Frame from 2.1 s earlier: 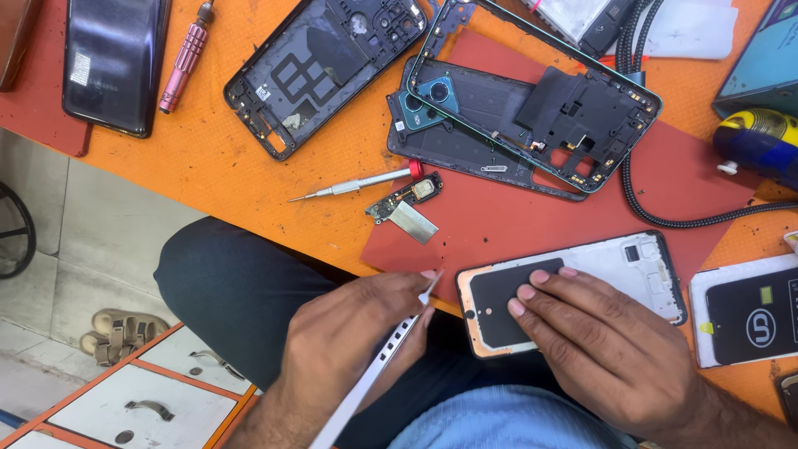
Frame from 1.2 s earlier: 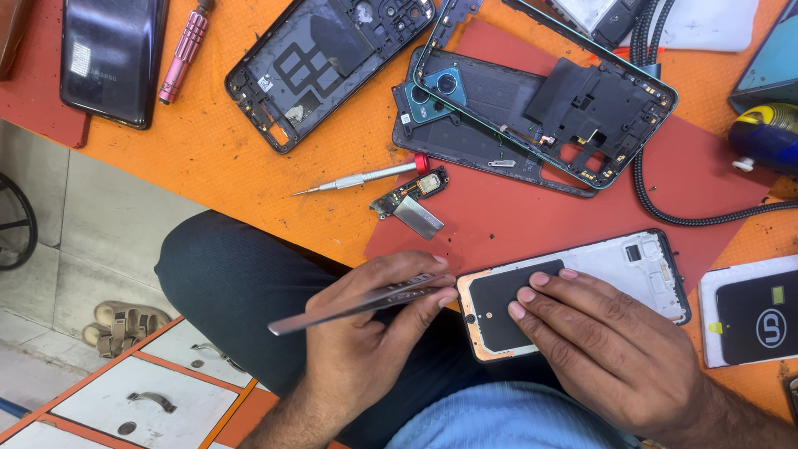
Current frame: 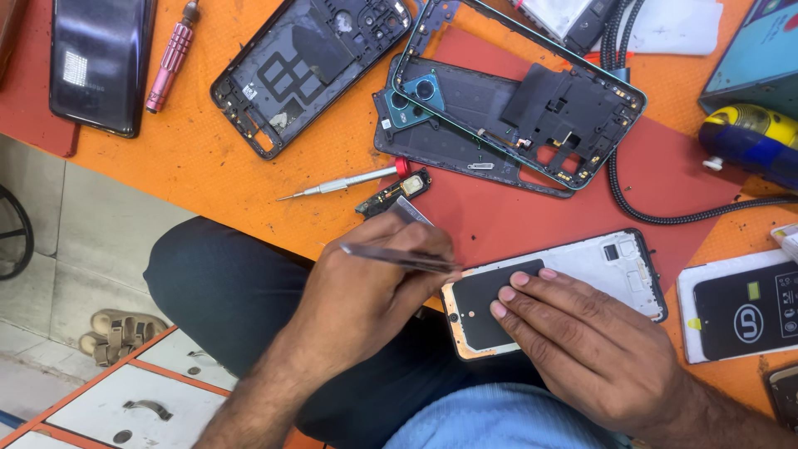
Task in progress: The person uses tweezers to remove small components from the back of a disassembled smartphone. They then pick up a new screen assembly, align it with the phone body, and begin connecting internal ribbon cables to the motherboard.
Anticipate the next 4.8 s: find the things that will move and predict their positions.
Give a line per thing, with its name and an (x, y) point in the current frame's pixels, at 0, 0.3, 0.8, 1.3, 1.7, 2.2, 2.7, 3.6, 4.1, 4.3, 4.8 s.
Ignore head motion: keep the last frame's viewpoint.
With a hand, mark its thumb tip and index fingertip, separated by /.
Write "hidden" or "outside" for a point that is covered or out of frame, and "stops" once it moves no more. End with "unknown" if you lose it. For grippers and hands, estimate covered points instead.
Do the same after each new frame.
metal tweezers: (401, 258) (417, 244) (505, 223) (641, 190) (585, 216) (372, 338) (385, 402) (366, 376) (401, 373) (421, 373) (431, 402)
silver and black phone body: (554, 293) (554, 293) (557, 292) (585, 280) (572, 285) (555, 292) stops
small flat metal blade: (410, 211) (420, 205) (429, 198) (426, 206) stops
left hand: (458, 274)/(448, 248) (462, 276)/(455, 251) (528, 255)/(525, 213) (625, 229)/(639, 167) (585, 239)/(586, 201) (428, 279)/(418, 263) (412, 331)/(400, 311) (409, 336)/(397, 331) (440, 325)/(422, 331) (449, 323)/(432, 337) (446, 318)/(432, 338)
right hand: (514, 326)/(500, 304) (515, 327)/(502, 303) (519, 327)/(504, 304) (526, 338)/(510, 317) (530, 338)/(507, 313) (521, 327)/(502, 304) stops

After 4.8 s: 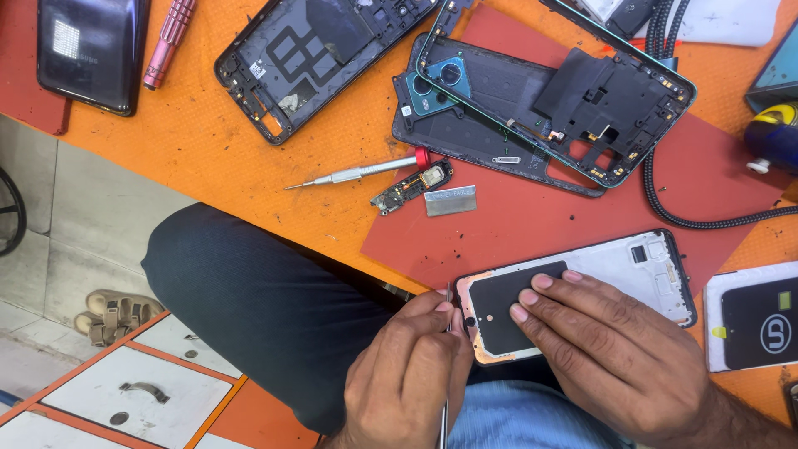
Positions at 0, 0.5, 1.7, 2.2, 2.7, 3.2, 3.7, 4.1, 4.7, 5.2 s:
metal tweezers: (445, 405) (454, 402) (373, 365) (450, 339) (579, 286) (441, 321) (411, 383) (394, 366) (375, 425) (378, 387)
silver and black phone body: (575, 296) (577, 296) (576, 301) (577, 296) (616, 290) (573, 306) (549, 365) (573, 374) stops
left hand: (461, 317)/(447, 339) (475, 320)/(454, 345) (455, 311)/(447, 298) (527, 298)/(529, 277) (631, 261)/(633, 245) (555, 285)/(537, 260) (461, 297)/(452, 286) (451, 323)/(431, 305) (431, 339)/(419, 300) (444, 300)/(427, 264)
right hand: (539, 326)/(521, 305) (545, 321)/(522, 306) (532, 328)/(521, 311) (532, 330)/(524, 311) (546, 348)/(533, 324) (552, 359)/(530, 323) (564, 428)/(535, 408) (587, 444)/(571, 424) (584, 403)/(551, 371) (577, 400)/(545, 369)

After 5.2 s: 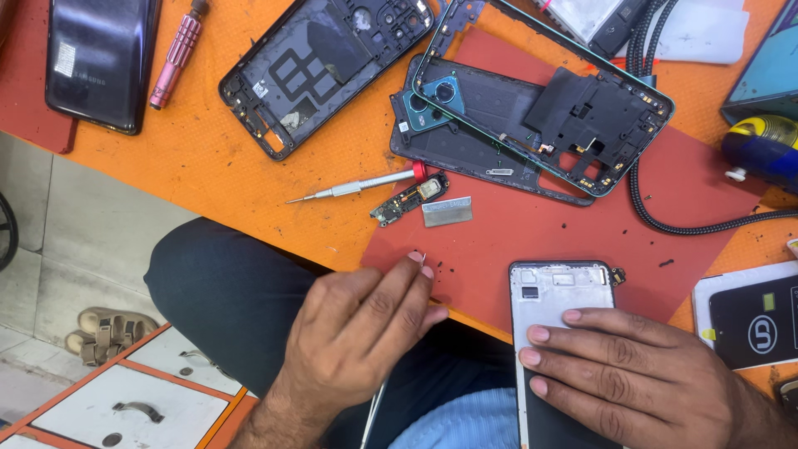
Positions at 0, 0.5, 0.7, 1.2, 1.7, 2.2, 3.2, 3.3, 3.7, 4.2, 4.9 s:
metal tweezers: (379, 394) (411, 378) (445, 373) (485, 398) (485, 405) (481, 426) (426, 355) (433, 370) (435, 371) (439, 374) (444, 395)
silver and black phone body: (566, 372) (563, 372) (558, 373) (544, 365) (532, 367) (535, 365) (624, 363) (612, 368) (609, 360) (614, 363) (615, 363)
left hand: (441, 307)/(424, 272) (449, 331)/(446, 313) (489, 323)/(482, 305) (509, 316)/(498, 328) (509, 306)/(499, 318) (505, 320)/(494, 332) (475, 305)/(462, 286) (477, 317)/(467, 300) (479, 334)/(461, 326) (485, 325)/(473, 319) (494, 324)/(489, 318)
right hand: (573, 400)/(542, 372) (564, 396)/(535, 368) (559, 395)/(526, 370) (548, 399)/(514, 380) (534, 400)/(515, 382) (534, 386)/(511, 373) (619, 394)/(584, 374) (627, 412)/(585, 395) (597, 392)/(569, 371) (613, 391)/(577, 371) (605, 386)/(571, 367)

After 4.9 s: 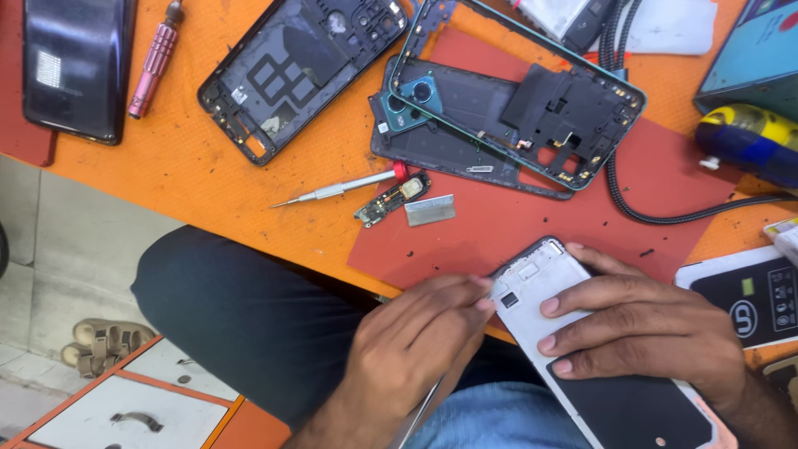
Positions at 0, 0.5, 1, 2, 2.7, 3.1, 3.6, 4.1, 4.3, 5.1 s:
metal tweezers: (433, 392) (436, 390) (470, 364) (420, 370) (428, 366) (400, 362) (395, 332) (412, 348) (427, 339) (463, 256)
left hand: (481, 318)/(474, 313) (494, 314)/(489, 303) (510, 293)/(512, 280) (463, 327)/(456, 314) (446, 350)/(423, 367) (473, 328)/(456, 312) (467, 308)/(447, 299) (476, 300)/(457, 298) (494, 291)/(483, 281) (540, 256)/(527, 244)

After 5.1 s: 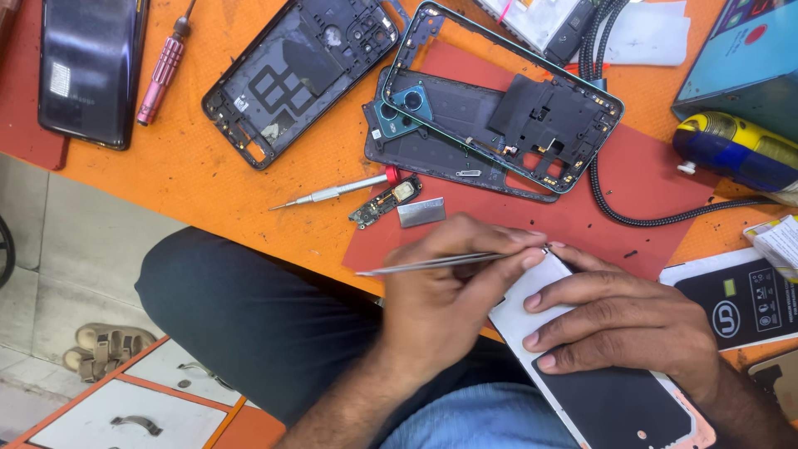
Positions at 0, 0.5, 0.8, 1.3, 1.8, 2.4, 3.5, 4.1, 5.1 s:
metal tweezers: (451, 261) (414, 385) (397, 404) (460, 389) (433, 392) hidden (390, 360) (421, 349) (415, 345)
silver and black phone body: (586, 349) (591, 353) (600, 356) (666, 337) (629, 327) (580, 301) (573, 300) (583, 299) (580, 298)
left hand: (524, 260)/(512, 249) (440, 309)/(426, 315) (415, 336)/(399, 335) (544, 362)/(537, 293) (516, 366)/(506, 324) (504, 377)/(484, 337) (456, 305)/(434, 305) (476, 304)/(471, 290) (478, 302)/(473, 289)
right hand: (569, 370)/(545, 357) (574, 368)/(546, 356) (611, 389)/(564, 355) (730, 356)/(684, 345) (703, 320)/(704, 239) (553, 358)/(522, 299) (527, 337)/(500, 300) (532, 335)/(509, 300) (539, 338)/(514, 304)

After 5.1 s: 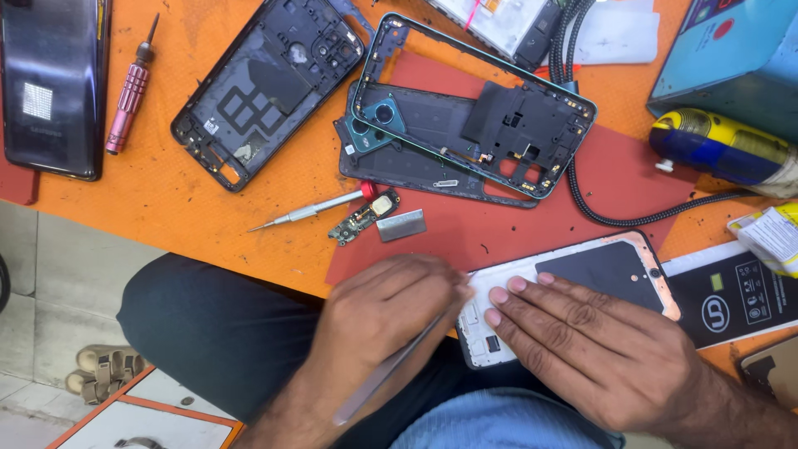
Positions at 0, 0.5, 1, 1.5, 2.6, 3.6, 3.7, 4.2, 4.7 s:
metal tweezers: (401, 353) (453, 342) (503, 327) (487, 325) (567, 277) (380, 390) (367, 383) (398, 379) (404, 379)
silver and black phone body: (566, 299) (566, 305) (565, 303) (563, 299) (574, 304) (552, 308) stops
left hand: (464, 307)/(458, 294) (504, 301)/(497, 285) (533, 294)/(531, 275) (531, 288)/(533, 274) (608, 256)/(601, 243) (404, 332)/(382, 340) (397, 337)/(380, 338) (434, 341)/(419, 348) (433, 342)/(421, 349)
right hand: (527, 341)/(501, 307) (531, 343)/(507, 315) (539, 356)/(513, 326) (545, 358)/(518, 328) (548, 356)/(517, 328) (528, 357)/(508, 329) (528, 354)/(507, 329) (524, 351)/(504, 330) (522, 352)/(508, 333)

